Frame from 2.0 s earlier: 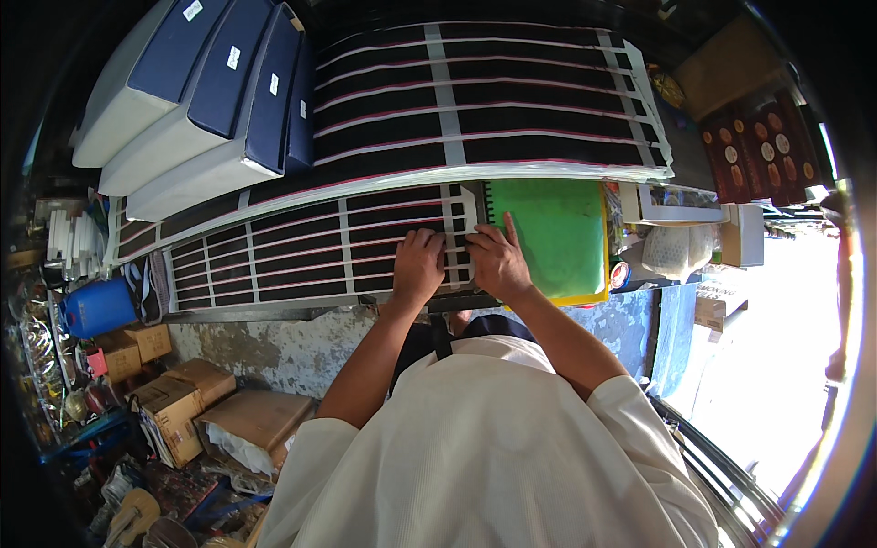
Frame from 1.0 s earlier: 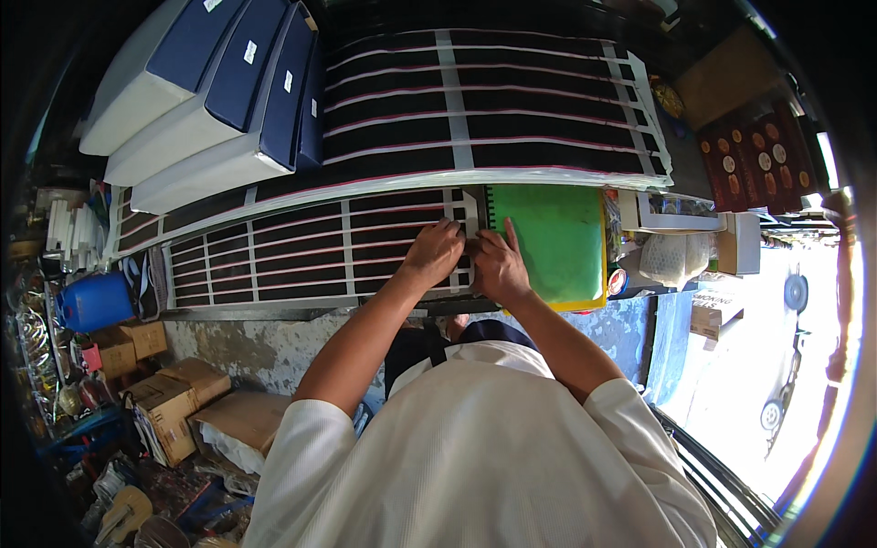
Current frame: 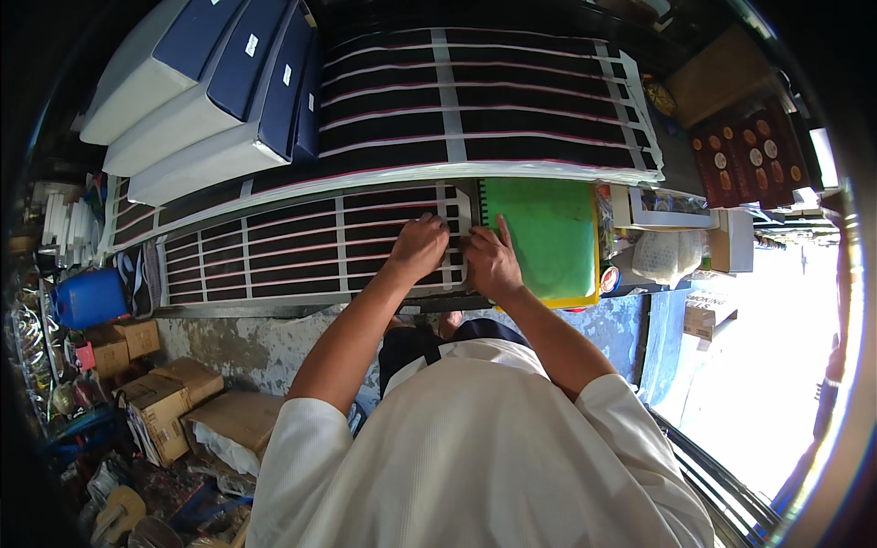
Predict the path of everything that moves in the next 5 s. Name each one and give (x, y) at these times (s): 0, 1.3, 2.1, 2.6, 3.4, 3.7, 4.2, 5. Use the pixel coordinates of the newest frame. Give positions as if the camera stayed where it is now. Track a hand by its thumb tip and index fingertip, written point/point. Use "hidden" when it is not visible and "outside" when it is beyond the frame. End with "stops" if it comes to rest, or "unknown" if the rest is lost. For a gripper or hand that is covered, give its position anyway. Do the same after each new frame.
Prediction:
left hand: (436, 246)/(437, 238) (336, 252)/(330, 236) (337, 253)/(330, 236) stops
right hand: (472, 259)/(463, 249) (462, 232)/(462, 221) (466, 236)/(460, 216) (463, 234)/(459, 218) (466, 225)/(463, 210) (464, 228)/(460, 218) stops

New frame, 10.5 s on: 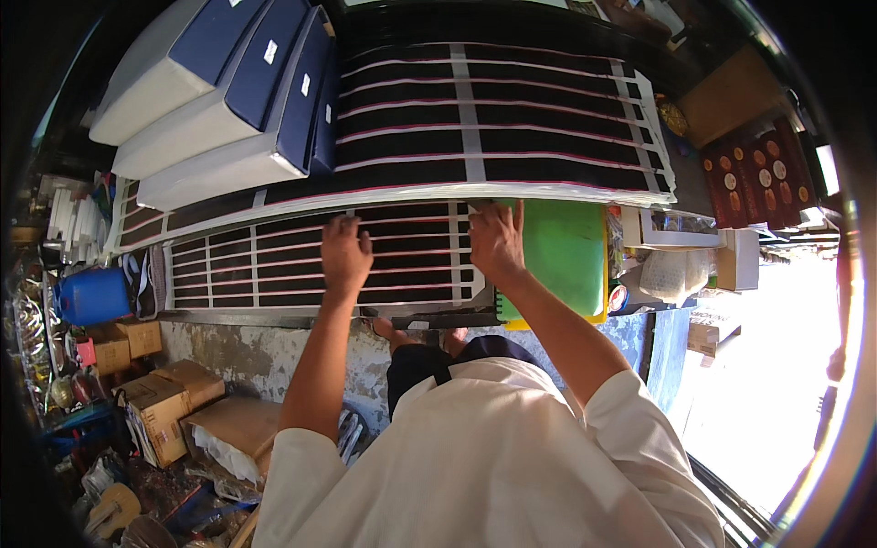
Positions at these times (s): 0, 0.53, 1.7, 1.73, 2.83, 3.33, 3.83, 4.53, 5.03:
left hand: (363, 232)/(357, 218) (350, 248)/(343, 232) (349, 258)/(337, 241) (348, 259)/(338, 241) (349, 255)/(338, 238) (348, 255)/(338, 238) (401, 263)/(387, 242) (415, 260)/(394, 235) (455, 254)/(441, 230)
right hand: (473, 234)/(474, 225) (478, 234)/(473, 214) (472, 244)/(469, 216) (473, 243)/(470, 215) (473, 229)/(469, 202) (474, 233)/(473, 191) (478, 230)/(471, 211) (470, 230)/(471, 216) (470, 230)/(469, 218)

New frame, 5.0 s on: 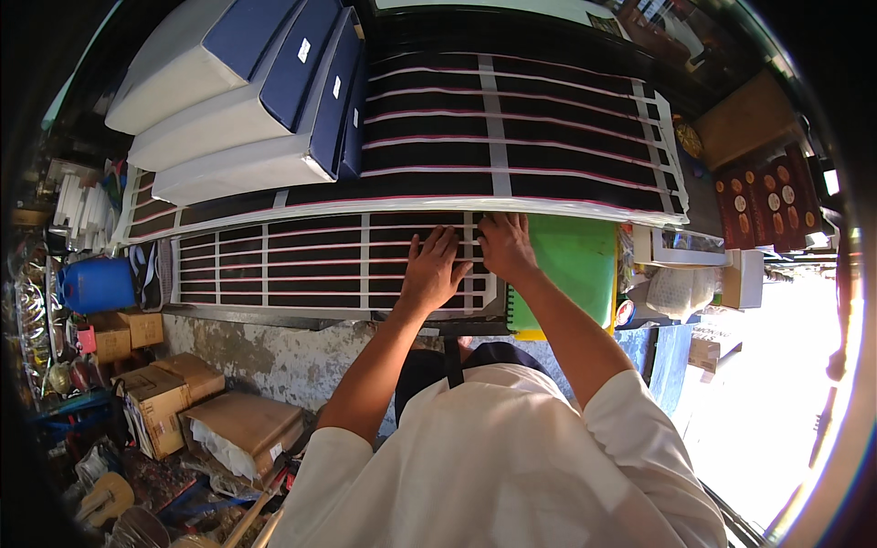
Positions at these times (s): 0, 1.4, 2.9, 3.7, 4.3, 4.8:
left hand: (467, 263)/(455, 238) (456, 237)/(459, 231) (457, 241)/(459, 230) (388, 243)/(372, 220) (378, 243)/(360, 219) (377, 244)/(362, 221)
right hand: (483, 240)/(483, 228) (489, 241)/(481, 230) (490, 239)/(483, 228) (484, 225)/(481, 211) stops

